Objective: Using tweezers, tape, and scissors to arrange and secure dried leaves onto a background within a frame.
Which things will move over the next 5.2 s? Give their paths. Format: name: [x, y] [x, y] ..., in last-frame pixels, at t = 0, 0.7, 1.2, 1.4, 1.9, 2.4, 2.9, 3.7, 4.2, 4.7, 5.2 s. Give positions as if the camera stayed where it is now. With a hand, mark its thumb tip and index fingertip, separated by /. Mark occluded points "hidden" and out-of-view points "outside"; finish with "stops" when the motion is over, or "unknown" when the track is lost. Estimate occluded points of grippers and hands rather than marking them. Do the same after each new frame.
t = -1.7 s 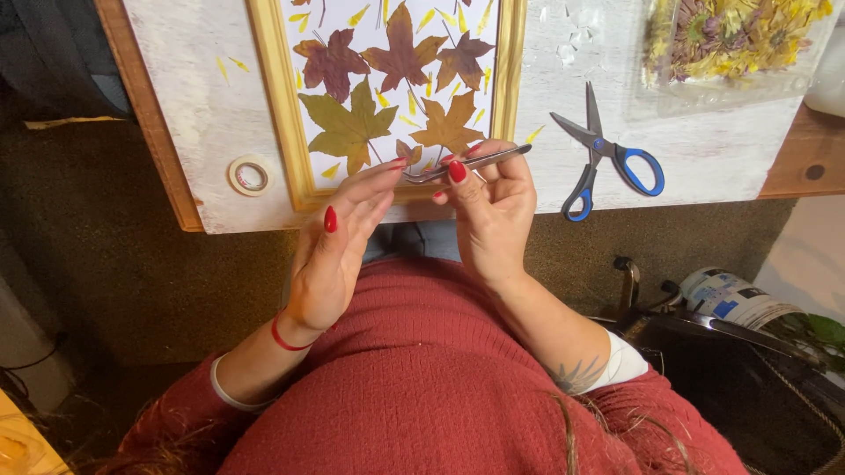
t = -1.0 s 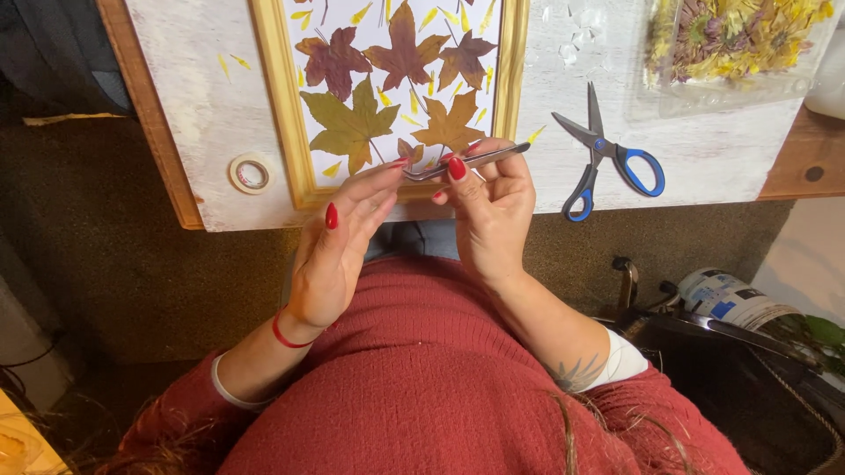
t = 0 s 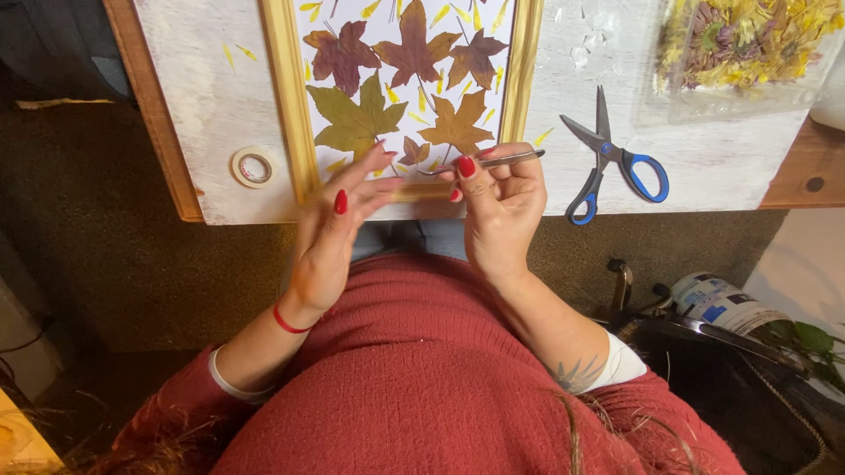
metal tweezers: [486, 162] [457, 146] [454, 147] [453, 145] [451, 145] [456, 142] [488, 143] [615, 130] [620, 134] [473, 143] [456, 136]
small yellow petal: [543, 137] [543, 137] [543, 137] [543, 137] [543, 137] [543, 137] [543, 137] [543, 137] [546, 136] [406, 149] [394, 143]
left hand: [341, 196]/[384, 156] [394, 213]/[393, 181] [410, 216]/[402, 168] [413, 218]/[404, 165] [413, 218]/[403, 164] [411, 215]/[402, 161] [413, 215]/[406, 161] [532, 238]/[553, 165] [512, 252]/[529, 177] [398, 231]/[389, 201] [399, 218]/[391, 181]
right hand: [465, 163]/[485, 155] [440, 148]/[464, 139] [435, 144]/[461, 139] [436, 143]/[461, 137] [435, 143]/[459, 138] [437, 141]/[461, 136] [479, 143]/[507, 135] [603, 130]/[643, 114] [593, 135]/[635, 119] [457, 144]/[494, 130] [437, 138]/[475, 126]

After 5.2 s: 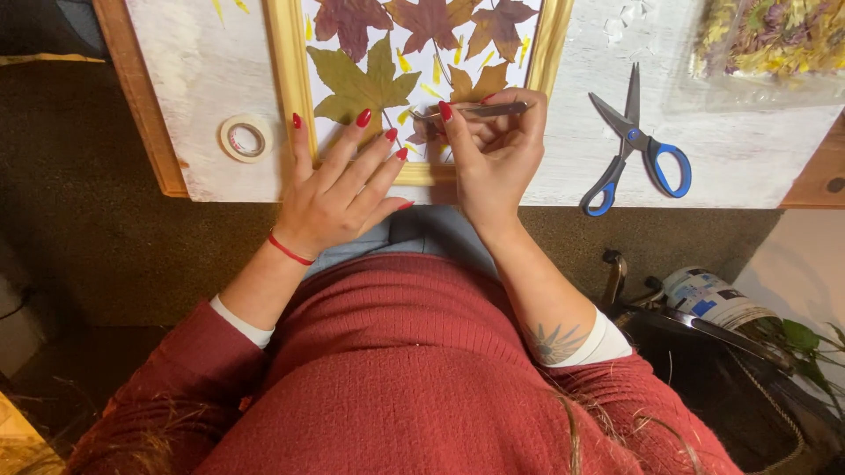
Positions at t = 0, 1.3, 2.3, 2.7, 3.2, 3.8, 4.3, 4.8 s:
metal tweezers: [473, 111] [501, 177] [432, 155] [439, 145] [648, 107] [460, 188] [424, 228] [423, 224]
roll of white tape: [246, 137] [246, 137] [246, 137] [246, 137] [246, 137] [261, 153] [368, 221] [385, 229]
left hand: [405, 200]/[398, 158] [400, 214]/[391, 152] [378, 211]/[355, 160] [377, 212]/[354, 161] [348, 208]/[327, 172] [270, 173]/[256, 169] [365, 245]/[351, 235] [381, 255]/[375, 219]
right hand: [452, 112]/[494, 100] [503, 160]/[495, 156] [414, 168]/[411, 125] [427, 161]/[431, 127] [653, 105]/[623, 119] [435, 184]/[441, 175] [388, 235]/[381, 207] [400, 233]/[399, 211]

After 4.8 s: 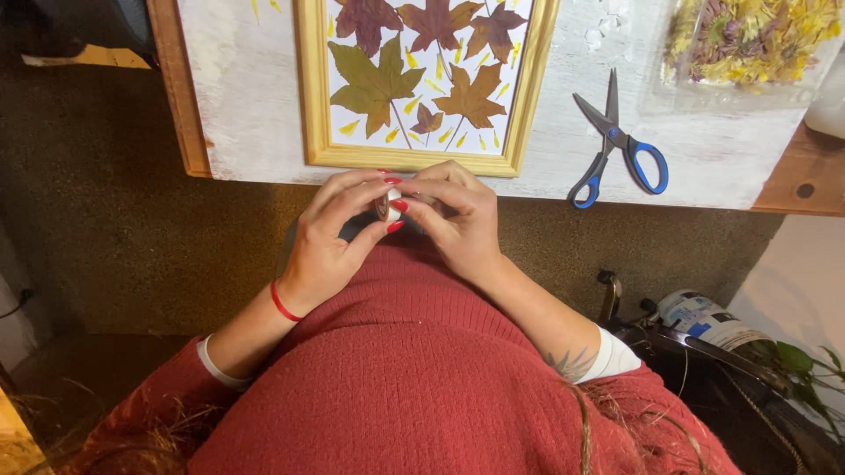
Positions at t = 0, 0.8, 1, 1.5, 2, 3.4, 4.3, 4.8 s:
metal tweezers: [425, 199] [566, 115] [572, 120] stops
blue and black scissors: [615, 136] [615, 136] [615, 136] [616, 123] [616, 126] [627, 143] [476, 147] [470, 143]
roll of white tape: [389, 206] [411, 169] [411, 162] [391, 141] [385, 142] [380, 139] [372, 153] [377, 158]
left hand: [386, 224]/[383, 183] [399, 196]/[400, 150] [402, 188]/[401, 138] [384, 170]/[380, 116] [378, 169]/[374, 115] [381, 165]/[376, 115] [373, 175]/[370, 130] [374, 177]/[376, 129]
right hand: [404, 203]/[404, 181] [568, 141]/[579, 102] [584, 146]/[596, 114] [624, 169]/[659, 138] [605, 176]/[644, 135] [616, 194]/[651, 150] [512, 170]/[491, 126] [503, 171]/[483, 124]

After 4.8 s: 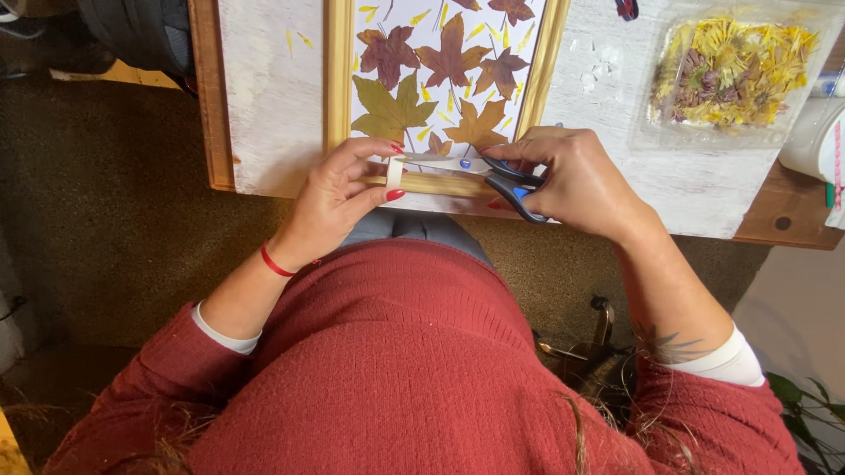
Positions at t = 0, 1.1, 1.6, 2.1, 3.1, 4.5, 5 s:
blue and black scissors: [475, 165] [466, 162] [463, 164] [477, 159] [610, 155] [615, 165] [615, 165]
roll of white tape: [395, 173] [391, 172] [389, 175] [352, 148] [309, 139] stops
left hand: [389, 191]/[394, 149] [388, 191]/[392, 151] [386, 191]/[388, 156] [360, 179]/[354, 129] [335, 164]/[349, 129] [382, 244]/[427, 167] [381, 242]/[426, 163]
right hand: [505, 190]/[488, 148] [506, 193]/[481, 145] [494, 191]/[477, 151] [491, 221]/[481, 146] [596, 195]/[628, 157] [452, 182]/[461, 146] [449, 180]/[458, 142]

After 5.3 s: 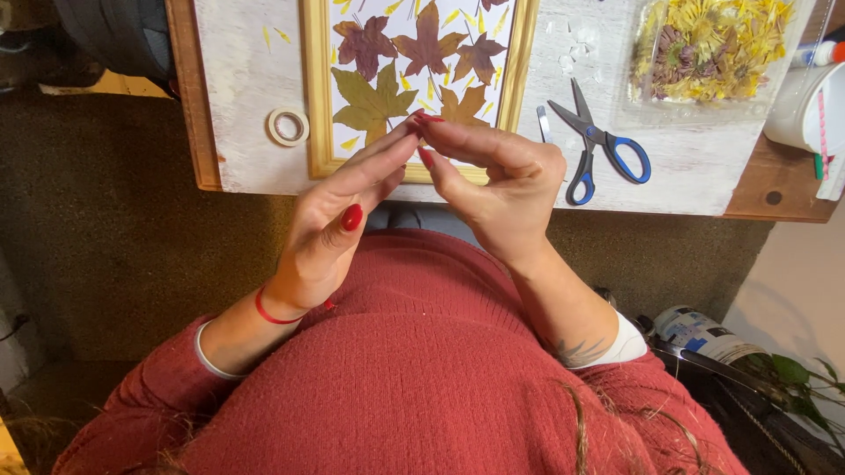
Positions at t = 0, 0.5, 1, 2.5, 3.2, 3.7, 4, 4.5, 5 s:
metal tweezers: [545, 132] [545, 132] [545, 132] [545, 132] [545, 132] [545, 132] [545, 132] [545, 132] [562, 118]
small white piece of tape: hidden hidden hidden [422, 131] [419, 146] [416, 144] [493, 105] [583, 61] hidden
left hand: [361, 216]/[408, 137] [355, 220]/[407, 139] [351, 219]/[404, 136] [351, 265]/[408, 149] [270, 218]/[403, 148] [271, 207]/[404, 144] [275, 188]/[387, 134] [305, 183]/[346, 113] [329, 180]/[358, 126]
right hand: [431, 159]/[437, 122] [434, 154]/[436, 122] [424, 155]/[430, 119] [431, 159]/[429, 135] [428, 160]/[447, 146] [433, 156]/[444, 132] [526, 113]/[533, 99] [590, 69]/[592, 56] [550, 143]/[565, 128]

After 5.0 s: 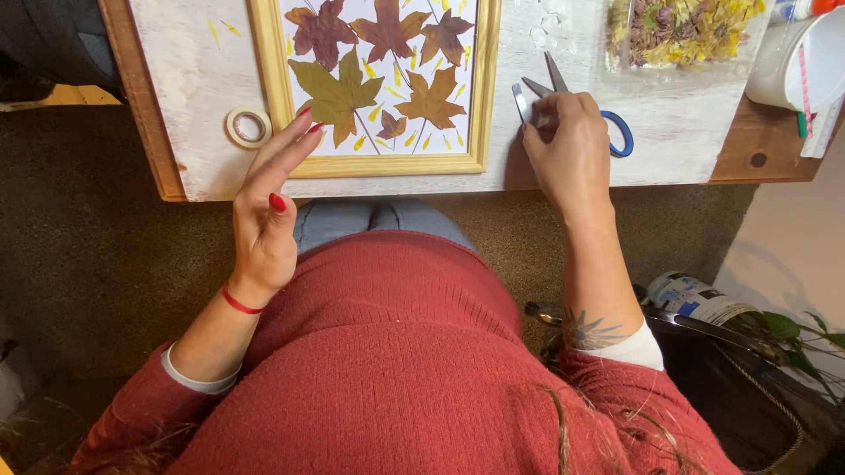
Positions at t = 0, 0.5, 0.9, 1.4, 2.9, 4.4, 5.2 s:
metal tweezers: [526, 113] [533, 98] [536, 73] [540, 64] [416, 57] [400, 65] [533, 65]
left hand: [280, 196]/[313, 128] [311, 202]/[318, 128] [390, 220]/[388, 148] [393, 219]/[398, 172] [406, 229]/[414, 175] [409, 224]/[408, 172] [402, 218]/[391, 174]
right hand: [527, 125]/[542, 109] [538, 123]/[553, 108] [539, 104]/[542, 100] [558, 99]/[556, 96] [448, 115]/[459, 116] [412, 119]/[425, 116] [546, 109]/[552, 113]

